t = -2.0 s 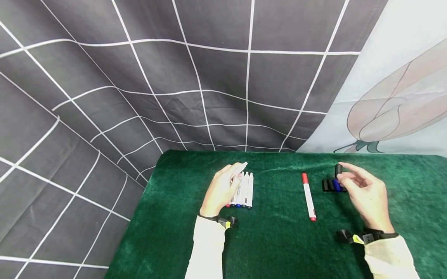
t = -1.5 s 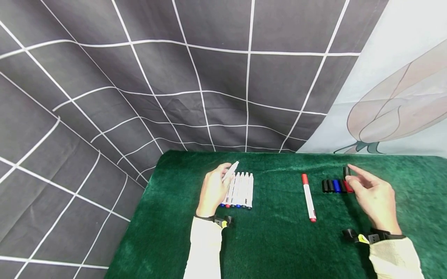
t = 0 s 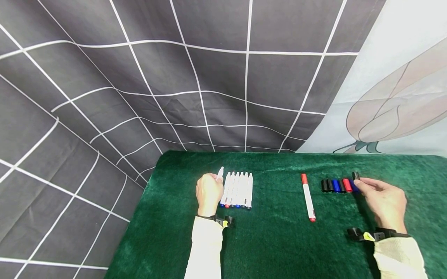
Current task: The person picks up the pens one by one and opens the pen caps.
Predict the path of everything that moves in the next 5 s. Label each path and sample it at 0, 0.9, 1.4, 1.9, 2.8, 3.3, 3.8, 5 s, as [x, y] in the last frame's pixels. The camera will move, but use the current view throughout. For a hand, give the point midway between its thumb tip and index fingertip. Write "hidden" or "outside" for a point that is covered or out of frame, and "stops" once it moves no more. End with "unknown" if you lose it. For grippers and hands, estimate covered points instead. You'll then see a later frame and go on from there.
white marker with black end: [219, 176] [222, 179] [224, 179] [224, 178] [226, 177] [219, 188] stops
left hand: [222, 178] [224, 183] [223, 185] [224, 186] [225, 186] [224, 175] [256, 176] [312, 223]
right hand: [365, 180] [369, 183] [371, 184] [371, 185] [370, 186] [371, 185] [369, 182] [355, 178]

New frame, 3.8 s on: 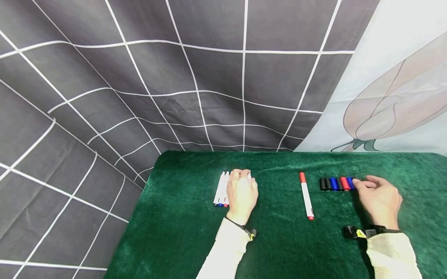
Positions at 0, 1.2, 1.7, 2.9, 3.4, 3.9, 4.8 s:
white marker with red end: [307, 200] [307, 198] [294, 194] [279, 188] [278, 187] [281, 190] [282, 192]
red marker cap: [302, 177] [303, 177] [298, 177] [300, 185] [300, 188] [292, 191] [290, 193]
left hand: [254, 176] [310, 222] [303, 215] [272, 193] [272, 188] [285, 190] [289, 194]
right hand: [367, 180] [352, 176] [349, 176] [309, 181] [298, 189] [295, 191] [294, 197]

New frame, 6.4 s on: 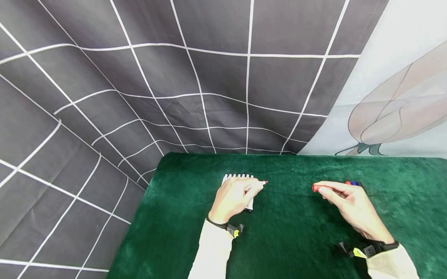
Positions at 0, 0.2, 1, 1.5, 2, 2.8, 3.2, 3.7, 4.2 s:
white marker with red end: [257, 184] [263, 188] [261, 186] [258, 182] [244, 176] [224, 174] [219, 175] [218, 177] [217, 178]
red marker cap: [300, 193] [308, 189] [310, 184] [311, 182] [325, 176] [346, 174] [355, 175] [362, 179] [369, 182]
left hand: [269, 190] [270, 192] [271, 190] [264, 183] [247, 175] [227, 174] [222, 175] [220, 177] [220, 180]

